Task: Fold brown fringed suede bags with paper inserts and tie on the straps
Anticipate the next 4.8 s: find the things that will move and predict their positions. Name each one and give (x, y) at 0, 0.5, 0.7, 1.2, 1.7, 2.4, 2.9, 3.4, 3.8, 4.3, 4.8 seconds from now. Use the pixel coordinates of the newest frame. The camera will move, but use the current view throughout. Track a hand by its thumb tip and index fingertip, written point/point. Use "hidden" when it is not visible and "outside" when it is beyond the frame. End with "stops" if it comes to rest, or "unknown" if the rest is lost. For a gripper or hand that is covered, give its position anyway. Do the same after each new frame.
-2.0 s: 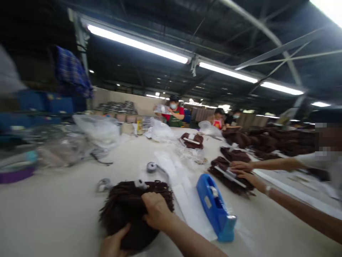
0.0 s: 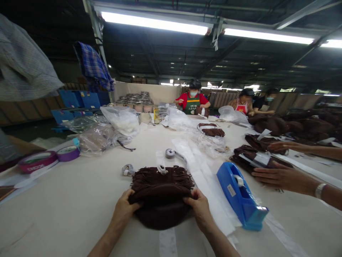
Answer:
left hand: (141, 201)/(137, 198) (136, 203)/(134, 201) (137, 207)/(137, 203) (136, 208)/(138, 201) (135, 207)/(138, 203) (132, 211)/(135, 211) (160, 204)/(170, 193) (162, 222)/(169, 210) (161, 215)/(167, 202) unknown
right hand: (186, 197)/(193, 199) (190, 197)/(194, 197) (189, 200)/(193, 199) (189, 200)/(187, 195) (189, 197)/(191, 195) (190, 203)/(190, 205) (190, 202)/(188, 207) (177, 207)/(168, 200) (173, 208)/(168, 196) (157, 209)/(158, 192) (170, 200)/(175, 187)

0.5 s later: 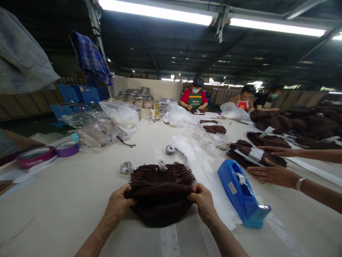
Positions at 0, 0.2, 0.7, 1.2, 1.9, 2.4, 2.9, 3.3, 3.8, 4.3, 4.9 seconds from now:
left hand: (135, 200)/(133, 198) (137, 204)/(137, 200) (136, 205)/(138, 198) (135, 204)/(138, 200) (132, 208)/(134, 208) (160, 201)/(169, 191) (162, 219)/(168, 208) (160, 213)/(166, 199) unknown
right hand: (190, 195)/(194, 195) (189, 198)/(193, 197) (189, 198)/(187, 193) (189, 195)/(190, 193) (190, 200)/(189, 203) (190, 200)/(188, 205) (177, 205)/(168, 198) (172, 206)/(167, 194) (157, 207)/(158, 190) (170, 198)/(174, 184) (168, 202)/(169, 188)

